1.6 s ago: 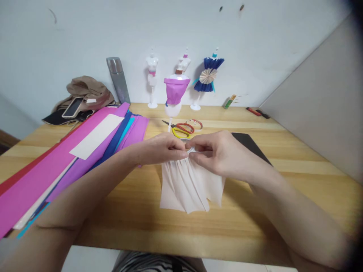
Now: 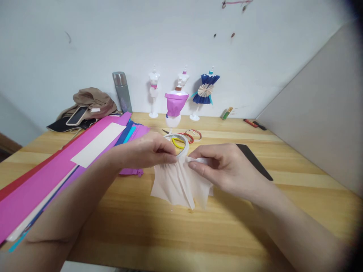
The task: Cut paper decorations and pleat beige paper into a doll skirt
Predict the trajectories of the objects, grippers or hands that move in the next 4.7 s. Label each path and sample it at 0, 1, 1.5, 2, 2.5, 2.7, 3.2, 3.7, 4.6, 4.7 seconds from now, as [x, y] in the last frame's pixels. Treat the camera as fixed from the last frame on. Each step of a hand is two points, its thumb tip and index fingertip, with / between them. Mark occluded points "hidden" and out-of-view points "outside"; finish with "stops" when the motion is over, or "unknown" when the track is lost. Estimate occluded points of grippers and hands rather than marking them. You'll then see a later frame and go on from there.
beige crepe paper sheet: [181, 181] [180, 187] [181, 187] [181, 188] [180, 188] [180, 188] [180, 188] [183, 187] [188, 198] [191, 199]
white tape roll: [176, 146] [178, 150] [178, 150] [178, 152] [177, 152] [177, 152] [178, 152] [177, 153] stops
left hand: [176, 159]/[164, 165] [176, 162]/[162, 167] [176, 164]/[161, 170] [176, 166]/[160, 170] [176, 165]/[159, 169] [175, 165]/[158, 168] [175, 166]/[159, 169] [177, 167]/[159, 167] [173, 165]/[154, 163] [172, 165]/[154, 162]
right hand: [188, 161]/[187, 169] [184, 168]/[186, 179] [184, 163]/[199, 176] [187, 163]/[198, 175] [189, 164]/[193, 174] [188, 165]/[191, 174] [188, 162]/[196, 174] [186, 161]/[197, 162] [186, 168]/[190, 173] [184, 168]/[188, 175]

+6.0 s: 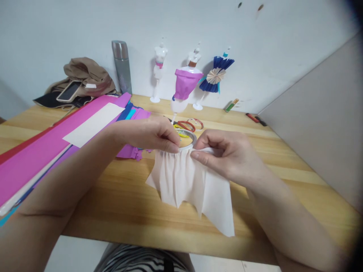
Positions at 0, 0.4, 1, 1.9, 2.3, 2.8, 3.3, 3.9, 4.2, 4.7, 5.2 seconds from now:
beige crepe paper sheet: [192, 183] [191, 181] [190, 179] [185, 176] [185, 176] [186, 179] stops
white tape roll: [184, 140] [184, 140] [186, 141] [176, 139] [176, 139] [177, 140] [178, 141] [179, 140] stops
right hand: [192, 151]/[200, 157] [191, 151]/[200, 155] [188, 154]/[210, 152] [188, 145]/[204, 153] [184, 147]/[201, 153] [189, 145]/[198, 152] [188, 147]/[197, 153] [186, 152]/[195, 155] [186, 152]/[198, 153] [185, 152]/[202, 152] [189, 149]/[199, 152]

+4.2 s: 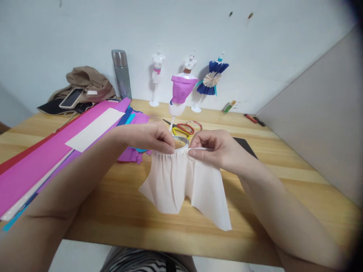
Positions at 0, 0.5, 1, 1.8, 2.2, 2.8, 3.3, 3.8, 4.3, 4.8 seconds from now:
beige crepe paper sheet: [186, 181] [186, 182] [184, 181] [189, 194] [191, 186] [172, 179] [175, 187] stops
white tape roll: [179, 144] [180, 144] [180, 143] [172, 143] [168, 140] [170, 143] [171, 144] [171, 146] stops
left hand: [174, 154]/[157, 152] [175, 155]/[157, 153] [178, 153]/[161, 154] [165, 155]/[146, 152] [160, 150]/[141, 147] [164, 155]/[147, 154] [166, 156]/[147, 154] stops
right hand: [185, 154]/[196, 154] [184, 154]/[200, 154] [187, 151]/[197, 153] [201, 156]/[210, 155] [213, 157]/[227, 157] [191, 165]/[198, 164] [180, 159]/[190, 160] [180, 160]/[189, 162] [184, 157]/[192, 163] [184, 163]/[192, 167]

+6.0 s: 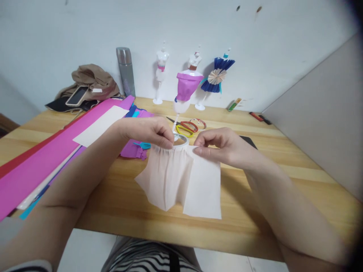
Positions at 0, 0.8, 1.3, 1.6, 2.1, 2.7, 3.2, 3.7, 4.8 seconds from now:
beige crepe paper sheet: [181, 179] [188, 174] [183, 177] [188, 178] [186, 177] [188, 179] [188, 179] [194, 186] [229, 126]
white tape roll: [178, 141] [178, 136] [179, 140] [180, 140] [181, 139] [183, 141] [183, 142] [189, 140] hidden
left hand: [176, 153]/[153, 143] [177, 145]/[159, 143] [178, 149]/[155, 144] [179, 149]/[157, 144] [180, 150]/[157, 143] [182, 152]/[156, 147] [181, 155]/[156, 151] [185, 147]/[176, 147] [208, 122]/[201, 138]
right hand: [191, 152]/[199, 155] [200, 160]/[205, 155] [193, 150]/[199, 153] [191, 150]/[197, 153] [190, 148]/[198, 151] [190, 147]/[199, 149] [191, 148]/[199, 150] [195, 148]/[193, 148] [262, 95]/[266, 98]

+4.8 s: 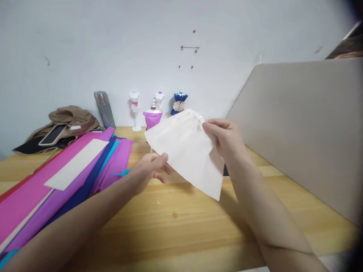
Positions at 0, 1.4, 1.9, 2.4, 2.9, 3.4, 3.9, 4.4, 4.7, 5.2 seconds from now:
beige crepe paper sheet: [187, 149] [207, 177] [171, 212] [163, 202] [160, 191] [160, 190] [158, 189] [158, 192] [157, 194] [158, 190]
white tape roll: hidden hidden [165, 169] [163, 167] [155, 158] [154, 157] [153, 157] [153, 158] [154, 160] [160, 158]
left hand: [169, 149]/[171, 161] [160, 155]/[158, 163] [165, 167]/[157, 180] [167, 174]/[156, 180] [161, 171]/[149, 172] [159, 169]/[146, 170] [158, 168]/[146, 170] [158, 170]/[145, 171] [157, 172]/[143, 171] [160, 148]/[161, 157]
right hand: [201, 125]/[205, 126] [206, 133]/[211, 142] [172, 172]/[173, 174] [169, 168]/[163, 172] [166, 163]/[164, 165] [168, 165]/[168, 172] [166, 164]/[167, 170] [165, 166]/[166, 172] [164, 166]/[164, 168] [167, 166]/[170, 167]

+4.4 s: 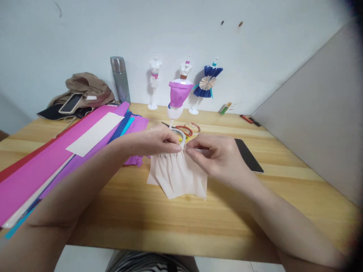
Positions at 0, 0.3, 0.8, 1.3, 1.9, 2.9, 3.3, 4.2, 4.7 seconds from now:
beige crepe paper sheet: [178, 175] [178, 176] [179, 172] [186, 152] [172, 162] [169, 195] [173, 203] [168, 207] [160, 189]
white tape roll: [176, 138] [178, 139] [184, 138] [192, 124] hidden [165, 152] [166, 158] [158, 158] [145, 151]
left hand: [180, 151]/[165, 150] [181, 153]/[164, 150] [188, 126]/[185, 137] [179, 123]/[170, 129] [172, 128]/[164, 127] [150, 166]/[144, 164] [149, 172]/[146, 173] [140, 177]/[136, 179] [138, 165]/[131, 167]
right hand: [189, 148]/[189, 155] [188, 148]/[188, 150] [191, 148]/[193, 150] [206, 134]/[205, 135] [200, 140]/[199, 142] [177, 171]/[159, 149] [179, 178]/[158, 152] [179, 185]/[159, 151] [186, 171]/[169, 153]

